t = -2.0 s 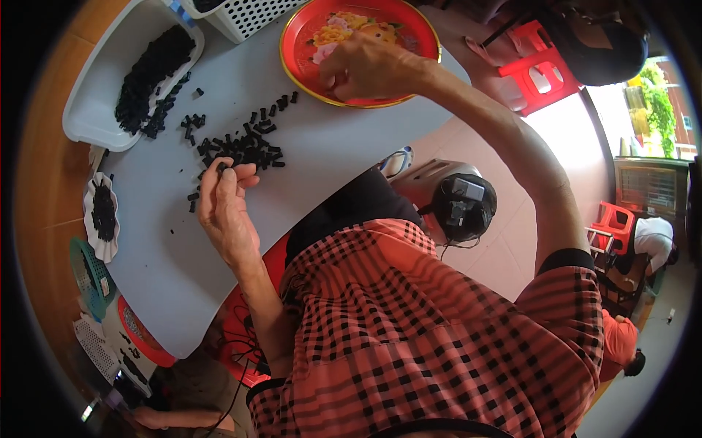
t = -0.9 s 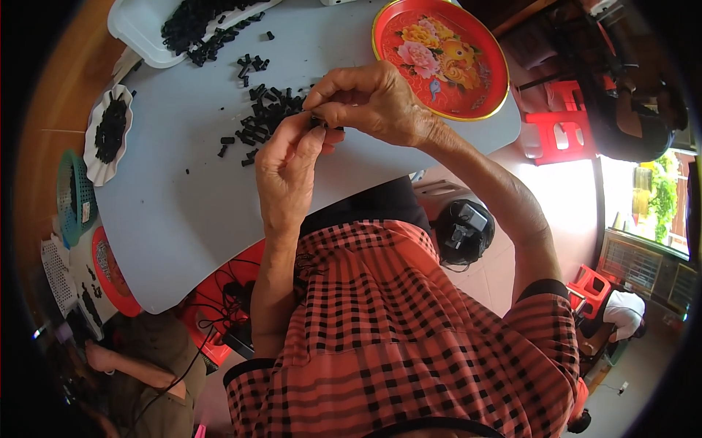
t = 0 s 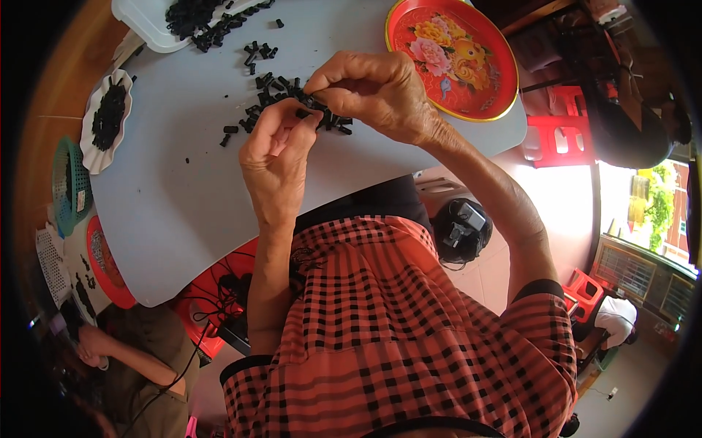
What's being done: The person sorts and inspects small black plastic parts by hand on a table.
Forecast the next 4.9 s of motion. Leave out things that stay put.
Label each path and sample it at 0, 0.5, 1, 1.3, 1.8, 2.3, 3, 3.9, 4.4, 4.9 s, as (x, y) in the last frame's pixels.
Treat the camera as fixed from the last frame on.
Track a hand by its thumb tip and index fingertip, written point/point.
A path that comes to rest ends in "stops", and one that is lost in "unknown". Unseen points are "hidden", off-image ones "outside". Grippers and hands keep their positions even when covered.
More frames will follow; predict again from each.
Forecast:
small black plastic tube: (303, 114) (309, 117) (283, 116) (285, 117) (286, 118) (285, 116) (300, 119) (309, 128) (297, 119) (294, 111)
small black plastic insert: hidden hidden hidden hidden (274, 62) (273, 76) (296, 108) (305, 117) (295, 113) hidden
left hand: (308, 117)/(308, 101) (313, 125)/(309, 108) (287, 122)/(291, 108) (290, 125)/(293, 110) (292, 122)/(294, 110) (290, 122)/(294, 109) (292, 123)/(309, 121) (300, 128)/(317, 132) (292, 129)/(311, 129) (290, 122)/(303, 112)
right hand: (325, 99)/(312, 94) (324, 115)/(305, 110) (287, 51)/(275, 45) (290, 56)/(290, 52) (282, 62)/(280, 57) (283, 76)/(276, 72) (301, 104)/(290, 101) (307, 109)/(300, 108) (305, 123)/(296, 113) (299, 144)/(280, 101)

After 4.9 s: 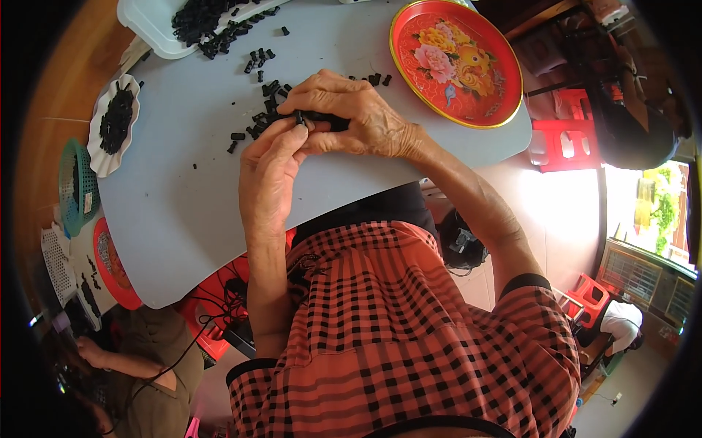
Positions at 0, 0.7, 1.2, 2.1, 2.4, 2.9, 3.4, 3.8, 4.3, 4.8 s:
small black plastic tube: hidden hidden hidden (256, 78) (263, 116) (256, 126) (274, 118) (280, 119) stops
left hand: (297, 129)/(309, 118) (284, 112)/(311, 103) (273, 125)/(293, 114) (278, 127)/(291, 115) (285, 121)/(272, 106) (258, 129)/(273, 116) (274, 126)/(286, 112) (280, 128)/(290, 113) stops
right hand: (306, 151)/(286, 108) (316, 109)/(307, 81) (289, 13)/(285, 1) (266, 78)/(261, 74) (276, 103)/(272, 95) (409, 67)/(401, 60) (427, 71)/(424, 67) (430, 51)/(431, 54) (434, 77)/(427, 68) (466, 108)/(464, 106)

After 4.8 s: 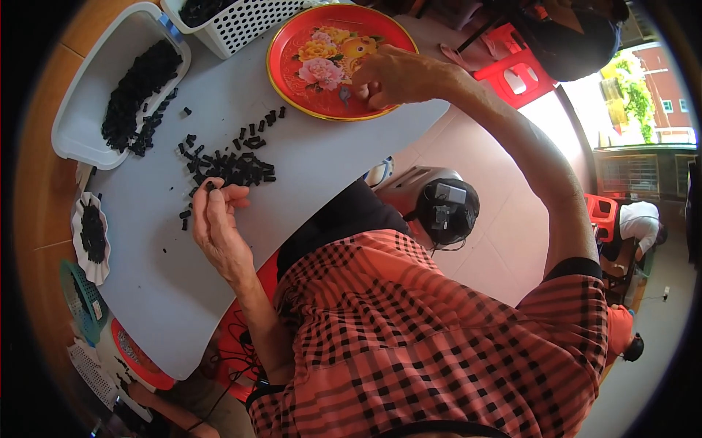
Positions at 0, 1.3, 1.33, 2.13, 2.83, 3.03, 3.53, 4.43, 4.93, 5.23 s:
small black plastic tube: (209, 186) (241, 176) (240, 177) (217, 196) (214, 195) (213, 198) (218, 196) (215, 191) hidden hidden
small black plastic insert: (186, 111) (186, 111) (186, 111) (197, 117) (213, 185) (205, 186) (211, 191) hidden hidden hidden
left hand: (214, 193)/(219, 177) (237, 182)/(249, 170) (237, 183)/(248, 170) (218, 204)/(229, 191) (213, 203)/(225, 190) (213, 204)/(227, 192) (215, 205)/(230, 191) (213, 201)/(224, 185) (209, 192)/(223, 179) (202, 193)/(222, 177)
right hand: (371, 100)/(368, 99) (238, 170)/(229, 168) (238, 171)/(229, 170) (202, 112)/(199, 108) (223, 178)/(216, 179) (210, 182)/(208, 182) (213, 188)/(210, 190) (235, 203)/(203, 184) (230, 199)/(206, 176) (230, 173)/(207, 154)

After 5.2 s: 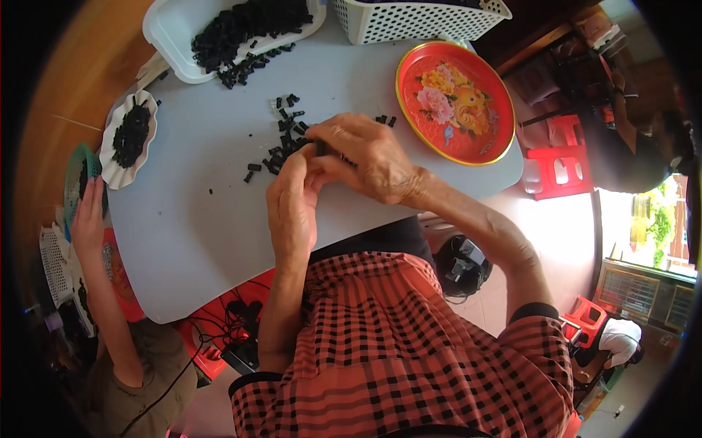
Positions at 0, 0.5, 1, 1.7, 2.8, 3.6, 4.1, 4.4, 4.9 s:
handful of black plastic parts: hidden hidden (250, 9) (245, 55) (279, 75) stops
white plastic tub of black parts: (234, 31) (234, 31) (234, 31) (234, 31) (230, 17) (231, 27) stops
small black plastic piece: hidden hidden hidden hidden hidden hidden hidden (309, 58) (296, 166)
left hand: (290, 155)/(313, 149) (277, 174)/(298, 165) (299, 184)/(315, 176) (306, 186)/(323, 176) unknown
right hand: (328, 151)/(317, 121) (297, 29)/(298, 7) (265, 17)/outside (268, 69)/(261, 52) (321, 38)/(310, 34) (312, 61)/(309, 55) (310, 64)/(309, 59) (309, 67)/(309, 61) (302, 157)/(305, 149)

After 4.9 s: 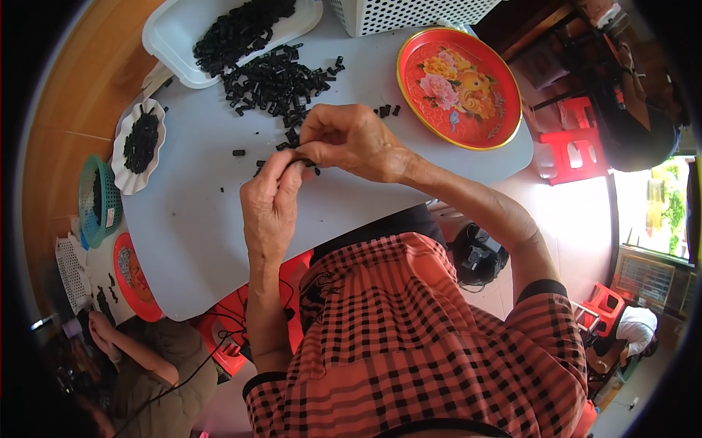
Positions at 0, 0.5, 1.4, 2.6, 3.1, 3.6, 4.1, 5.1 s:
small black plastic piece: (302, 162) (142, 128) hidden hidden hidden hidden hidden hidden
left hand: (295, 165)/(296, 154) (141, 136)/(138, 129) (284, 130)/(284, 113) (167, 127)/(161, 118) (295, 169)/(297, 157) (289, 169)/(295, 158) (280, 167)/(286, 157) (293, 78)/(302, 75)
right hand: (306, 153)/(309, 146) (332, 146)/(336, 142) (303, 130)/(304, 122) (291, 76)/(284, 69) (283, 90)/(275, 82) (285, 102)/(274, 95) (338, 138)/(332, 130) (352, 166)/(349, 158)

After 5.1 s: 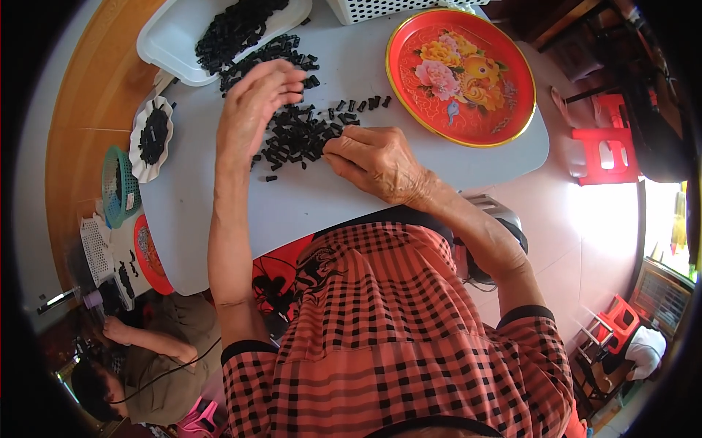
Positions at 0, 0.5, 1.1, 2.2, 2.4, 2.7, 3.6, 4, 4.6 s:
small black plastic tube: hidden (333, 57) (345, 45) (309, 130) (303, 136) (328, 139) (350, 136) (348, 139) (327, 142)
tiny metal spring: hidden hidden hidden hidden hidden hidden (361, 125) (347, 133) hidden
left hand: (277, 73)/(290, 68) (251, 101)/(270, 93) (298, 144)/(316, 138) (303, 135)/(316, 128) (300, 145)/(320, 140) (321, 147)/(340, 144) (349, 142)/(364, 139) (349, 144)/(359, 138) (328, 147)/(345, 144)
right hand: (338, 159)/(334, 152) (341, 155)/(336, 144) (351, 46)/(348, 40) (326, 129)/(323, 122) (405, 81)/(404, 75) (466, 67)/(466, 64) (380, 129)/(371, 124) (358, 133)/(351, 132) (326, 79)/(323, 71)

